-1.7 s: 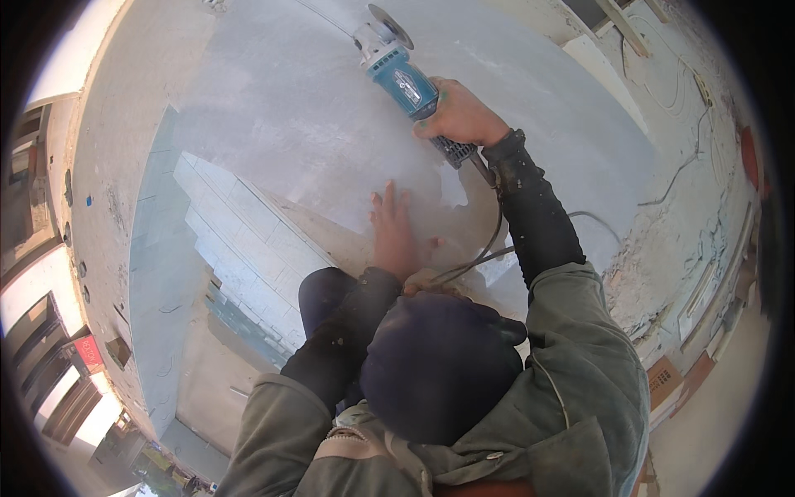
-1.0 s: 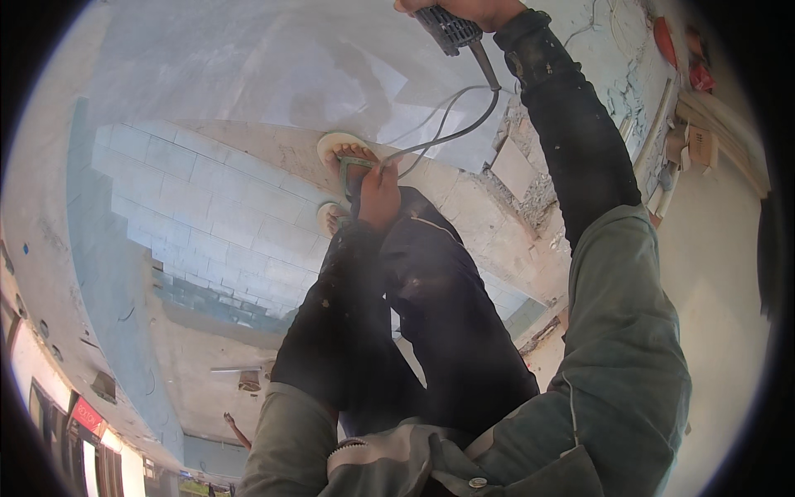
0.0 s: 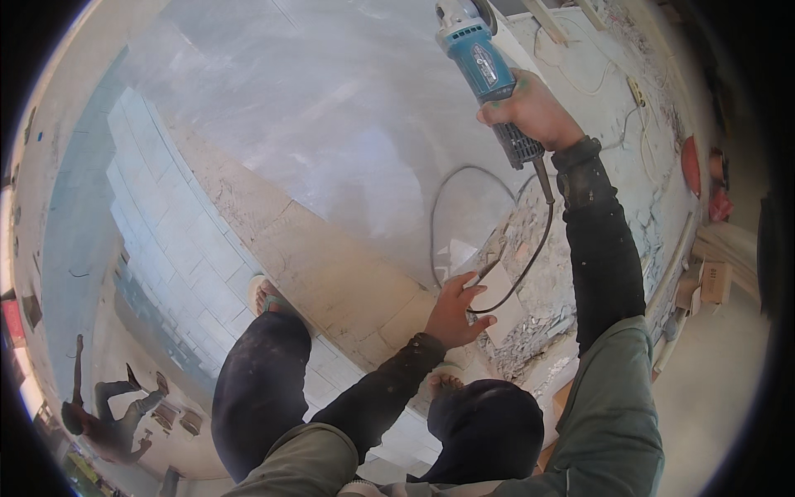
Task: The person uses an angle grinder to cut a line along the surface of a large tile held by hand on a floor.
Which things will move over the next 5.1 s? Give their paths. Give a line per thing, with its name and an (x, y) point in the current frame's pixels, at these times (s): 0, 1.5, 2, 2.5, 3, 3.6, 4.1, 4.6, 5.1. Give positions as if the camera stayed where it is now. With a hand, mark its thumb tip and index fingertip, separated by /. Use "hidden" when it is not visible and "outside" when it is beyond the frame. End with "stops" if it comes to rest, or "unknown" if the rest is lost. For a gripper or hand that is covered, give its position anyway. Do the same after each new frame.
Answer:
teal corded angle grinder: (488, 77) (408, 121) (310, 86) (291, 61) (292, 57) (291, 56) (289, 53) (319, 95) (304, 75)
left hand: (486, 309)/(479, 284) (371, 241)/(316, 171) (376, 251)/(317, 175) (374, 257)/(318, 175) unknown
right hand: (483, 115)/(492, 102) (403, 157)/(406, 145) (305, 117)/(319, 103) (283, 86)/(299, 77) (284, 83)/(298, 73) (282, 80)/(295, 75) (280, 76)/(293, 69) (286, 53)/(294, 49) (280, 97)/(286, 93)

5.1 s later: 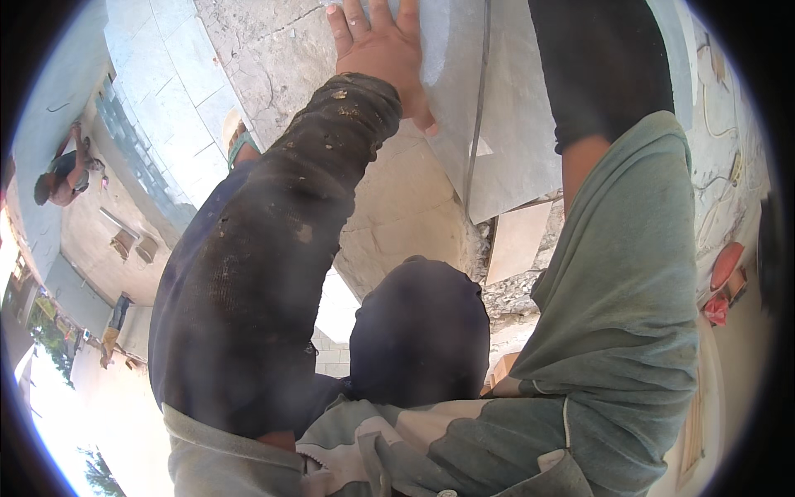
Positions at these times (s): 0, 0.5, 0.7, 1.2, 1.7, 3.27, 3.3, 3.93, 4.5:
left hand: (423, 109)/outside (416, 132)/outside (416, 130)/outside (413, 125)/outside (416, 126)/outside (408, 120)/outside stops

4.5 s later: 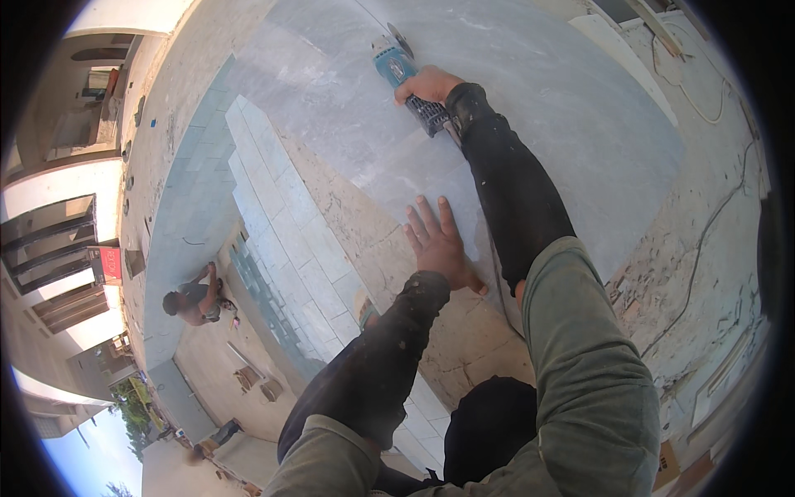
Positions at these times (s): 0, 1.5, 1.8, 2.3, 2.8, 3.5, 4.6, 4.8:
teal corded angle grinder: (402, 78) (410, 88) (417, 98) (427, 111) (418, 98) (422, 96) (445, 132) (448, 138)
right hand: (399, 102)/(413, 96) (405, 116)/(418, 110) (412, 124)/(426, 119) (421, 141)/(436, 133) (412, 124)/(425, 117) (413, 121)/(426, 117) (439, 163)/(454, 155) (443, 171)/(458, 161)

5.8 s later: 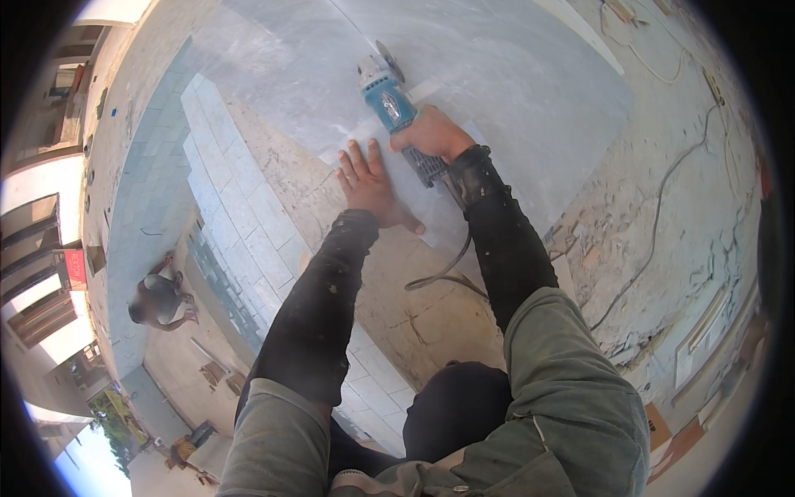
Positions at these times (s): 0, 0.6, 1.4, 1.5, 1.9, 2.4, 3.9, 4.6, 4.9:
teal corded angle grinder: (395, 113) (403, 126) (402, 125) (399, 118) (383, 98) (368, 78) (364, 64) (368, 67) (372, 73)
left hand: (417, 231)/(367, 142) (413, 226)/(357, 147) (396, 212)/(360, 148) stops
right hand: (394, 145)/(407, 140) (402, 161)/(411, 155) (401, 160)/(411, 153) (397, 154)/(407, 146) (380, 128)/(394, 122) (364, 103)/(378, 100) (356, 89)/(370, 86) (362, 92)/(372, 90) (368, 100)/(378, 98)

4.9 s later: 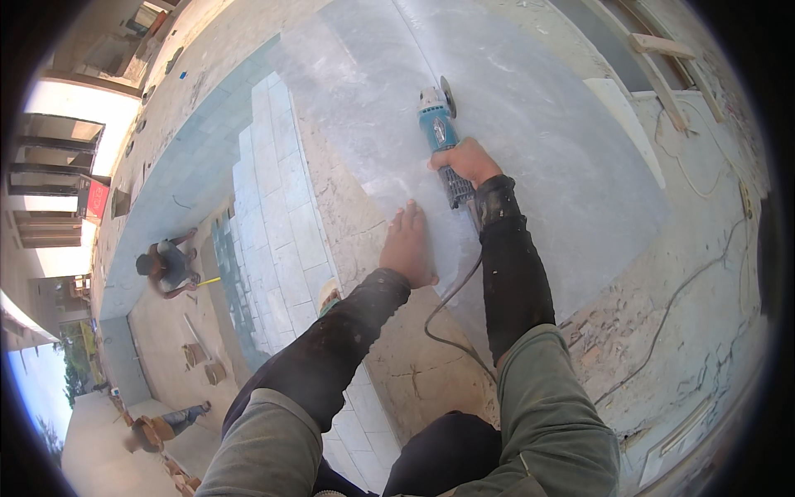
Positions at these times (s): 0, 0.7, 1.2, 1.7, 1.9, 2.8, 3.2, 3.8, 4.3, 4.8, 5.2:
teal corded angle grinder: (442, 138) (441, 145) (441, 144) (448, 171) (453, 182) (463, 223) (461, 207) (447, 166) (441, 150) (441, 152) (448, 161)
left hand: (432, 276)/(417, 209) (429, 276)/(414, 208) (429, 275)/(414, 208) (428, 273)/(413, 209) (427, 272)/(414, 217) (438, 281)/(416, 226) (439, 285)/(420, 230) stops
right hand: (432, 164)/(441, 162) (432, 169)/(443, 168) (431, 168)/(443, 166) (441, 201)/(451, 194) (445, 212)/(454, 206) (455, 257)/(463, 248) (452, 238)/(461, 229) (435, 192)/(447, 185) (429, 176)/(443, 170) (430, 176)/(441, 171) (436, 183)/(446, 179)

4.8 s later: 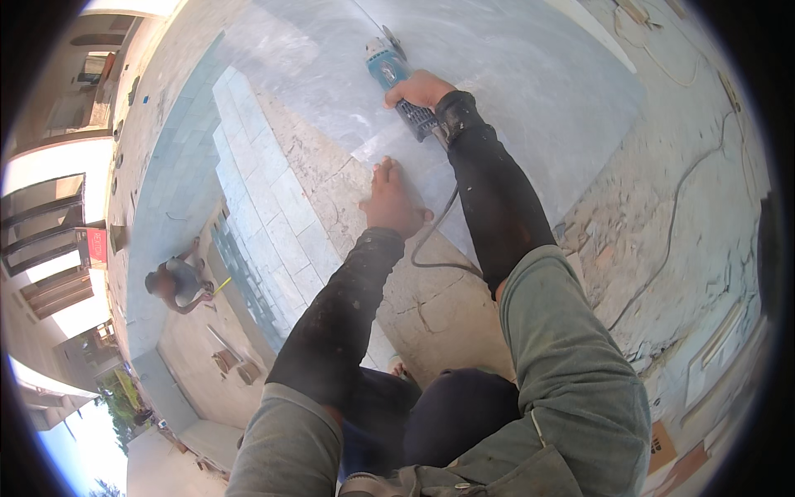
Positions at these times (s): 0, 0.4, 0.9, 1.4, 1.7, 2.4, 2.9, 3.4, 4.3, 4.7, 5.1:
teal corded angle grinder: (394, 81) (402, 87) (411, 93) (413, 98) (417, 103) (423, 115) (430, 124) (427, 120) (436, 141) (433, 129) (433, 137)
right hand: (388, 105)/(401, 100) (394, 109)/(406, 106) (402, 118)/(413, 115) (404, 124)/(417, 120) (411, 132)/(422, 129) (416, 143)/(428, 140) (426, 156)/(434, 149) (420, 149)/(431, 144) (433, 174)/(439, 165) (426, 161)/(438, 154) (428, 168)/(438, 161)

